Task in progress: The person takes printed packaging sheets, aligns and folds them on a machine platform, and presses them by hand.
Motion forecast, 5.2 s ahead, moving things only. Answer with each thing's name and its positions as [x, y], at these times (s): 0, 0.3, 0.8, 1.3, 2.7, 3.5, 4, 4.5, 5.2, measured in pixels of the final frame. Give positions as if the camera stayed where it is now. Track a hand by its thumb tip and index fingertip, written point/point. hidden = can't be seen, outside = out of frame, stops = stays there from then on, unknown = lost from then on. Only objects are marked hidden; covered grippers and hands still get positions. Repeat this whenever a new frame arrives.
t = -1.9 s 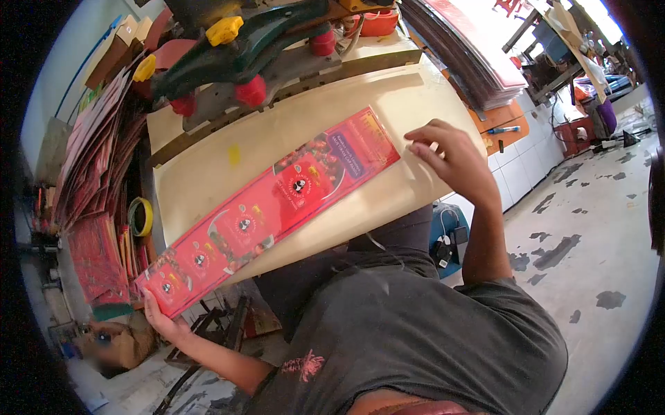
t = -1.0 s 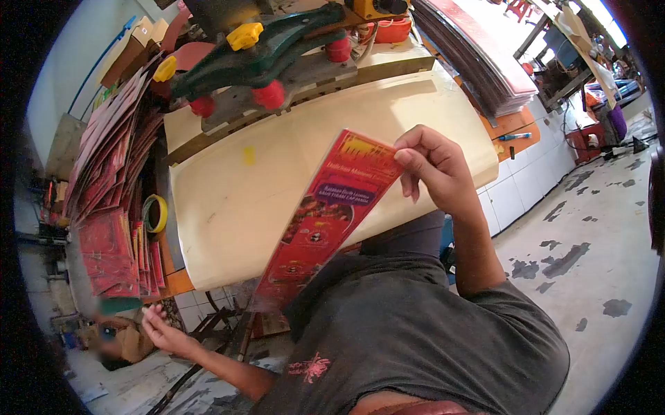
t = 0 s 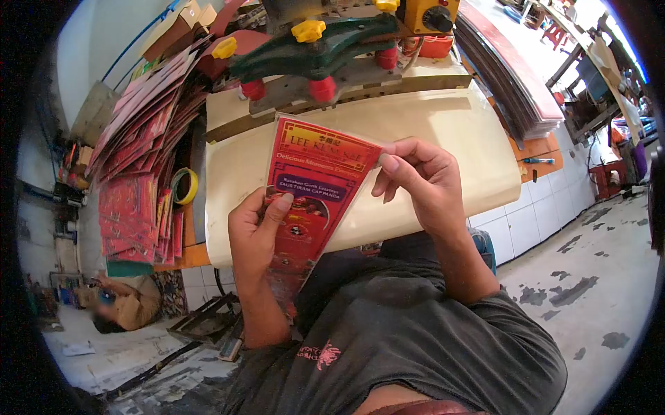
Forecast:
long red printed packaging sheet: [308, 207] [312, 211] [334, 204] [345, 199] [323, 215] [307, 222] [279, 203] [287, 197] [218, 231]
left hand: [286, 196]/[291, 191] [288, 197]/[290, 194] [325, 225]/[317, 227] [331, 227]/[324, 237] [313, 212]/[311, 203] [293, 214]/[290, 207] [251, 171]/[263, 163] [256, 160]/[269, 148] [77, 224]/[88, 211]
right hand: [388, 159]/[379, 155] [386, 158]/[379, 155] [381, 146]/[380, 152] [377, 145]/[375, 151] [380, 144]/[367, 154] [373, 156]/[359, 168] [324, 185]/[325, 175] [349, 151]/[337, 161] [390, 236]/[378, 228]

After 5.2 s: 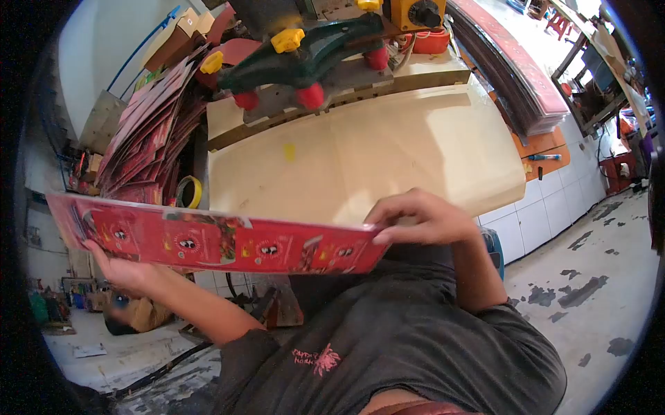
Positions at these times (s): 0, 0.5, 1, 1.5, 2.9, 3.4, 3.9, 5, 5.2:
long red printed packaging sheet: [213, 241] [282, 222] [337, 241] [340, 261] [338, 274] [394, 284] [363, 275] [382, 308] [373, 296]
left hand: [86, 236]/[96, 223] [132, 284]/[129, 269] [173, 255]/[177, 248] [358, 214]/[344, 205] [354, 247]/[341, 237] [378, 300]/[358, 289] [368, 292]/[351, 257] [353, 332]/[346, 319] [333, 354]/[328, 338]
right hand: [381, 243]/[370, 234] [408, 176]/[389, 170] [411, 187]/[395, 181] [382, 225]/[381, 226] [387, 260]/[385, 247] [403, 291]/[391, 281] [399, 277]/[391, 270] [407, 297]/[380, 293] [419, 284]/[388, 281]

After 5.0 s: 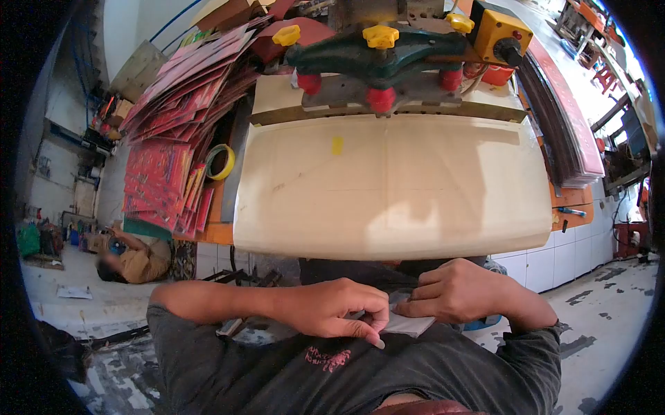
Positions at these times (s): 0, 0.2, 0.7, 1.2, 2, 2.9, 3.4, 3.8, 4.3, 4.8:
long red printed packaging sheet: [407, 325] [397, 310] [414, 271] [450, 282] [411, 176] [184, 123] [181, 72] [195, 55] stops
left hand: [377, 343]/[370, 329] [353, 362]/[349, 345] [200, 241]/[207, 238] [89, 239]/[93, 242] [226, 294]/[224, 250] [154, 150]/[155, 138] [147, 103]/[136, 107] [181, 86]/[172, 76] [177, 80]/[176, 76] [180, 78]/[177, 78]
right hand: [429, 318]/[404, 308] [442, 308]/[415, 299] [549, 230]/[539, 212] [621, 220]/[616, 206] [581, 199]/[571, 180] [400, 217]/[394, 226] [400, 222]/[394, 229] unknown

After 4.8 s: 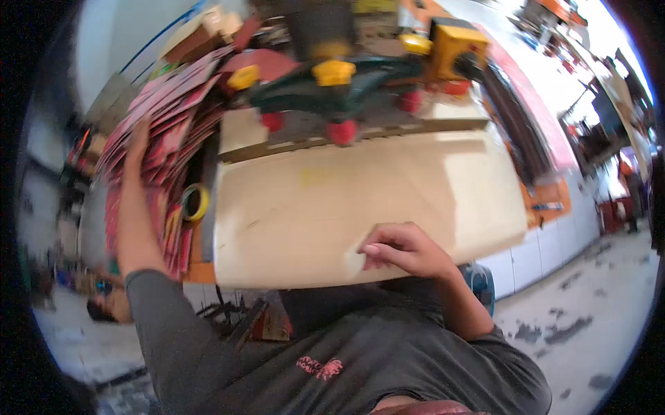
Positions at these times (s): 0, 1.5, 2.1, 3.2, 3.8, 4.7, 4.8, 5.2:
long red printed packaging sheet: [530, 99] [530, 99] [530, 99] [530, 99] [530, 99] [539, 93] [541, 93] [545, 86]
left hand: [148, 117]/[145, 116] [259, 256]/[258, 243] stops
right hand: [370, 247]/[365, 251] [374, 255]/[367, 258] [376, 256]/[368, 260] [526, 207]/[518, 205] [576, 154]/[576, 158] [591, 139]/[583, 144] [589, 138]/[584, 143] [586, 140]/[584, 137]

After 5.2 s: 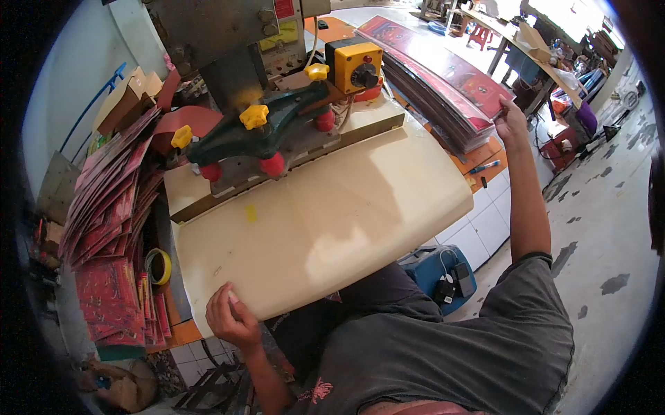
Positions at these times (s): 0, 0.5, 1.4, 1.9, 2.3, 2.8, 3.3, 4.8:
long red printed packaging sheet: [445, 62] [475, 82] [381, 231] [300, 242] [307, 240] [311, 236] stops
left hand: [231, 296]/[228, 286] [233, 295]/[231, 286] [208, 304]/[222, 262] [180, 305]/[180, 298] [183, 296]/[177, 293] [190, 301]/[181, 290] stops
right hand: [502, 95]/[499, 93] [552, 140]/[546, 132] [524, 168]/[511, 159] [418, 159]/[411, 165] [408, 167]/[404, 162] [420, 191]/[417, 172] [422, 190]/[419, 175] [422, 191]/[417, 178]

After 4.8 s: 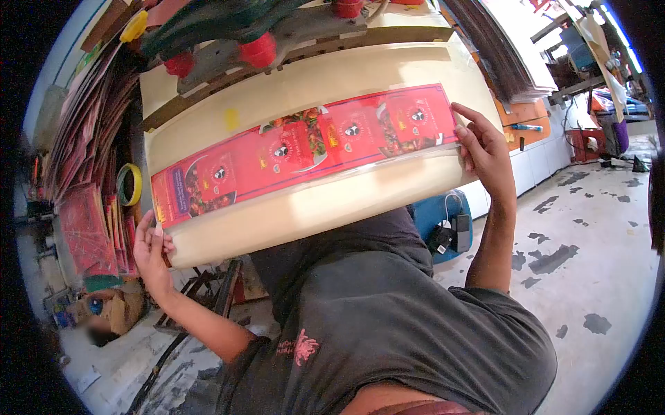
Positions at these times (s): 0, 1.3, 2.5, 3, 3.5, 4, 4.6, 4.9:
long red printed packaging sheet: [304, 145] [308, 91] [264, 101] [268, 100] [275, 99] [308, 90] [308, 88] [283, 101]
left hand: [158, 227]/[150, 213] [160, 153]/[157, 148] [157, 154]/[156, 149] [157, 154]/[155, 147] [156, 154]/[158, 152] [161, 149]/[157, 147] [162, 150]/[158, 148] [157, 158]/[156, 157]
right hand: [458, 129]/[454, 110] [443, 67]/[438, 59] [439, 64]/[435, 53] [441, 65]/[438, 55] [442, 66]/[436, 54] [443, 65]/[439, 57] stops

